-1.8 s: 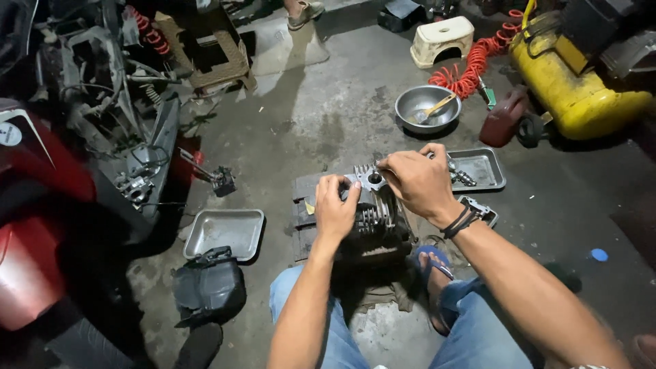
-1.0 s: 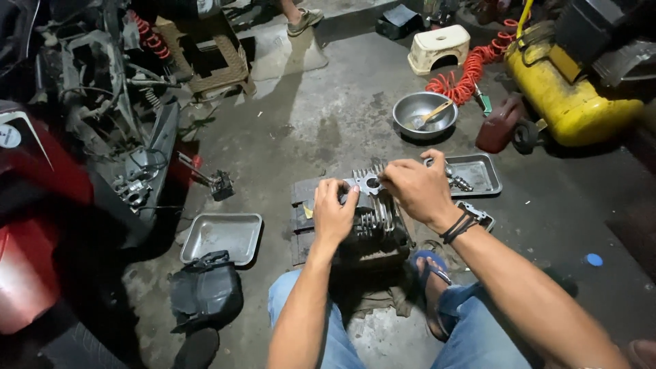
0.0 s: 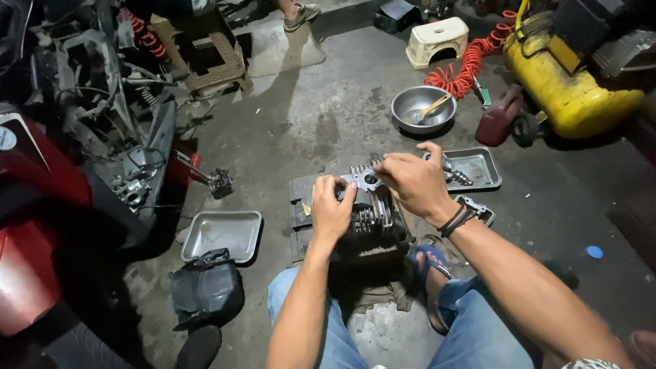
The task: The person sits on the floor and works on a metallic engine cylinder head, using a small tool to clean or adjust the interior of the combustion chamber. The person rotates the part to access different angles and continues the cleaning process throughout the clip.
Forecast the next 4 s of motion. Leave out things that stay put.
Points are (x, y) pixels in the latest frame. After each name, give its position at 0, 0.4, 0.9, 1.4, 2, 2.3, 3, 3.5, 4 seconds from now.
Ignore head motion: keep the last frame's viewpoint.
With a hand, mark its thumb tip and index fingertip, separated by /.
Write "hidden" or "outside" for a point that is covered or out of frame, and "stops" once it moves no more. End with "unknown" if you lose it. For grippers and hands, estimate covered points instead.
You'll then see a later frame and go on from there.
left hand: (356, 185)/(345, 188) (355, 185)/(345, 188) (357, 185)/(345, 187) (356, 186)/(345, 187) (356, 185)/(345, 188) (355, 186)/(345, 188) (355, 188)/(345, 190) (354, 188)/(345, 190) (343, 185)/(345, 187)

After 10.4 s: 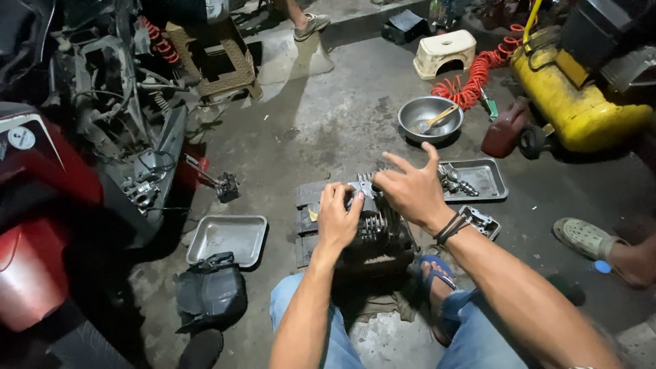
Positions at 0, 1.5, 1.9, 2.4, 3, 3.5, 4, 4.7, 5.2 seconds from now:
right hand: (378, 177)/(379, 180) (384, 175)/(388, 180) (390, 174)/(392, 180) (388, 177)/(386, 180) (389, 181)/(386, 185) (385, 180)/(381, 184) (385, 175)/(385, 181) (391, 173)/(389, 179) (386, 180)/(386, 185)

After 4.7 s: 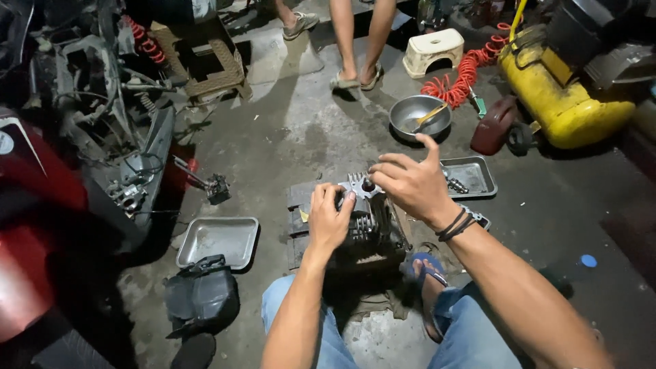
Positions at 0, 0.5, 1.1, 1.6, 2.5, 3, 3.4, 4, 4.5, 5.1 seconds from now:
right hand: (379, 170)/(378, 176) (375, 177)/(375, 182) (377, 172)/(374, 178) (381, 181)/(379, 182) (375, 184)/(370, 177) (382, 180)/(373, 172) (376, 180)/(374, 163) (371, 177)/(366, 170) (368, 188)/(367, 180) (371, 184)/(370, 177)

